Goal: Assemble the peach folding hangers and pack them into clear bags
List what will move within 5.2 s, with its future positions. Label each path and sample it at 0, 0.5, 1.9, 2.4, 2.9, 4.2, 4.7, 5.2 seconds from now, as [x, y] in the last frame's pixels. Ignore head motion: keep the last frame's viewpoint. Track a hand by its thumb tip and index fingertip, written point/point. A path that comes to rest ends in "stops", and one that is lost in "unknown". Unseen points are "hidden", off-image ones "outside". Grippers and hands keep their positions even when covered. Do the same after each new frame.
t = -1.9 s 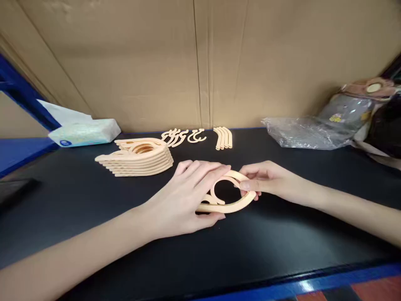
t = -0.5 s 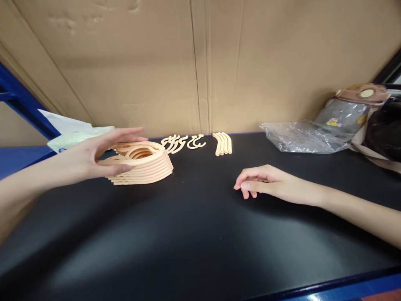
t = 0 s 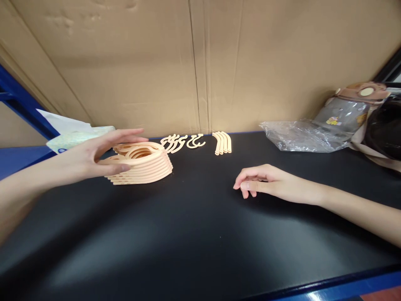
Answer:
long peach hanger arm: [225, 141] [225, 141] [225, 141] [225, 141] [225, 141] [240, 141] [231, 174] [226, 213]
long peach hanger arm: [229, 141] [229, 141] [229, 141] [229, 141] [229, 141] [243, 144] [232, 179] [228, 220]
left hand: [136, 162]/[143, 133] [136, 162]/[143, 132] [123, 161]/[127, 132] [201, 220]/[210, 186] [216, 198]/[217, 174] [214, 199]/[216, 176] [206, 183]/[212, 168] [205, 185]/[213, 180]
right hand: [239, 186]/[238, 193] [239, 186]/[238, 194] [240, 187]/[238, 194] [238, 189]/[236, 195] [229, 136]/[233, 137] [235, 141]/[238, 134] [239, 181]/[239, 172] [230, 221]/[227, 214]

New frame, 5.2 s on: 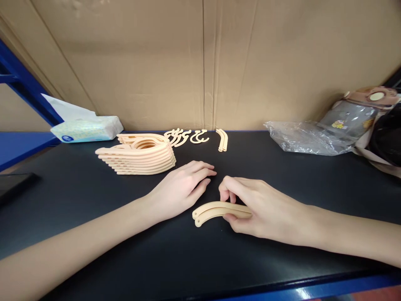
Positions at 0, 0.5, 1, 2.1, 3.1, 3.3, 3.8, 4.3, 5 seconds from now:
peach hanger hook: [192, 137] [192, 137] [192, 138] [201, 190] [201, 192] [200, 192] [201, 193] [202, 194] hidden
short notched peach hanger piece: [183, 139] [183, 139] [183, 139] [183, 139] [179, 141] [179, 143] [195, 150] [220, 168] [230, 178]
short notched peach hanger piece: [177, 139] [177, 139] [177, 139] [177, 139] [175, 139] [176, 138] [188, 144] [211, 159] [219, 167]
left hand: [209, 179]/[217, 174] [209, 181]/[214, 170] [207, 180]/[213, 170] [204, 174]/[210, 168] [201, 176]/[208, 172] [201, 176]/[208, 173] [202, 176]/[208, 173] [205, 180]/[209, 176] [227, 192]/[227, 191]
right hand: [233, 215]/[231, 207] [228, 221]/[229, 209] [203, 142]/[201, 143] [212, 201]/[213, 202] [181, 142]/[175, 145] [182, 145]/[179, 147] [198, 154]/[196, 156] [229, 176]/[221, 177] [232, 165]/[217, 157]

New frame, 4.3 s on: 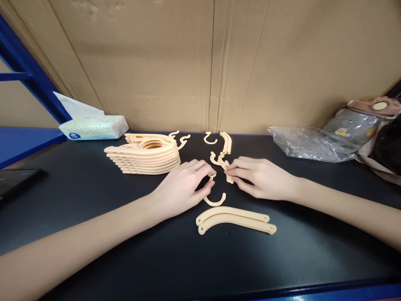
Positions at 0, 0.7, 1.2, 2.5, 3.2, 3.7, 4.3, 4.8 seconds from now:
short notched peach hanger piece: [227, 170] [237, 180] [237, 179] [241, 179] stops
short notched peach hanger piece: [217, 161] [226, 169] [227, 170] [240, 175] [243, 174] [243, 175] [245, 175] [242, 174]
left hand: [212, 181]/[215, 178] [234, 194]/[233, 193] [229, 189]/[225, 189] [228, 188]/[235, 184] [231, 193]/[236, 181] [232, 195]/[236, 181] [226, 195]/[231, 181] [222, 201]/[229, 182]
right hand: [235, 178]/[226, 179] [238, 167]/[223, 159] [234, 169]/[224, 165] [248, 174]/[242, 170] [252, 173]/[246, 171] [252, 175]/[247, 170] [269, 172]/[258, 164] [262, 178]/[251, 171]

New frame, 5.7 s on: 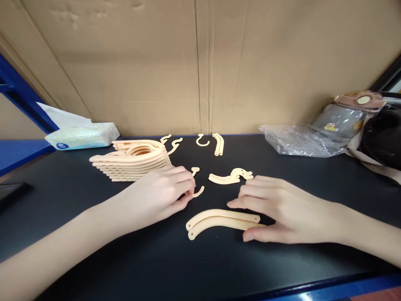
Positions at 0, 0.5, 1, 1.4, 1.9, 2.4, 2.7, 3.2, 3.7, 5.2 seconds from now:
long peach hanger arm: [222, 213] [222, 200] [231, 226] stops
long peach hanger arm: [226, 222] [223, 208] [233, 239] stops
peach hanger hook: [194, 187] [196, 182] [231, 245] [214, 209] [220, 176] [252, 144] [250, 149] [243, 158] [243, 156] [246, 155]
short notched peach hanger piece: [231, 180] [231, 180] [244, 226] [235, 198] [234, 193] [241, 186] [236, 184] [233, 181] [230, 176] [226, 172]
short notched peach hanger piece: [229, 176] [229, 176] [229, 176] [229, 176] [229, 176] [229, 176] [230, 175] [228, 173] [227, 170] [225, 169]
left hand: [194, 192]/[193, 198] [194, 192]/[191, 199] [216, 239]/[214, 240] [204, 203]/[203, 212] [199, 184]/[202, 181] [221, 220]/[231, 199] [218, 218]/[225, 193] [215, 213]/[220, 190] [214, 204]/[217, 182] [205, 216]/[219, 212]
right hand: [245, 240]/[231, 212] [235, 219]/[226, 200] [234, 215]/[221, 204] [237, 207]/[222, 198] [238, 198]/[233, 195] [254, 156]/[245, 143] [253, 162]/[250, 159] [244, 172]/[247, 171] [240, 168]/[243, 166] [257, 161]/[243, 160]

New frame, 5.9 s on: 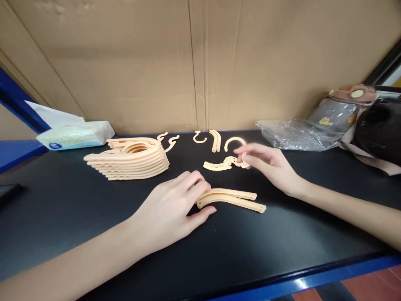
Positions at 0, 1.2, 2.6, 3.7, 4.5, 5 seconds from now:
long peach hanger arm: [227, 192] [224, 202] stops
long peach hanger arm: [231, 200] [208, 214] [194, 194] [207, 192] stops
peach hanger hook: [238, 146] [237, 167] [237, 175] [236, 171] [231, 176] [231, 180]
left hand: [212, 206]/[207, 197] [205, 178]/[200, 182] [210, 195]/[210, 197] [216, 197]/[221, 194] [214, 194]/[223, 188] [214, 196]/[220, 194]
right hand: [243, 157]/[235, 154] [237, 184]/[235, 176] [233, 186]/[228, 178] [234, 181]/[229, 169] [230, 183]/[228, 183] [228, 185]/[227, 187]

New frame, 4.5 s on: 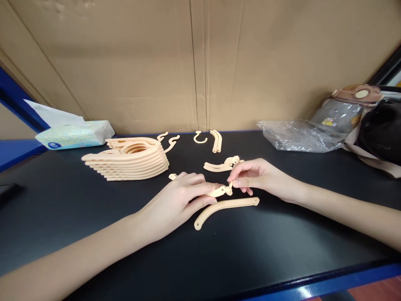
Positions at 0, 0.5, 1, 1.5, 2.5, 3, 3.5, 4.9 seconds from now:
long peach hanger arm: [207, 193] [208, 194] [207, 193] [208, 190] [206, 190] [205, 189] [206, 190] [192, 194]
peach hanger hook: [233, 178] [232, 182] [233, 178] [236, 171] [233, 172] [233, 171] [232, 172] [226, 158]
short notched peach hanger piece: [222, 169] [222, 169] [222, 169] [222, 169] [222, 169] [222, 169] [222, 169] [224, 182]
left hand: [215, 196]/[225, 189] [215, 199]/[221, 196] [213, 197]/[221, 195] [209, 193]/[217, 192] [210, 192]/[218, 188] [212, 190]/[217, 188] [211, 189]/[217, 188] [209, 195]/[214, 192]
right hand: [231, 185]/[230, 185] [230, 187]/[228, 189] [230, 181]/[227, 182] [233, 179]/[231, 180] [230, 180]/[230, 182] [228, 180]/[230, 183] [228, 181]/[229, 186] [228, 193]/[217, 183]

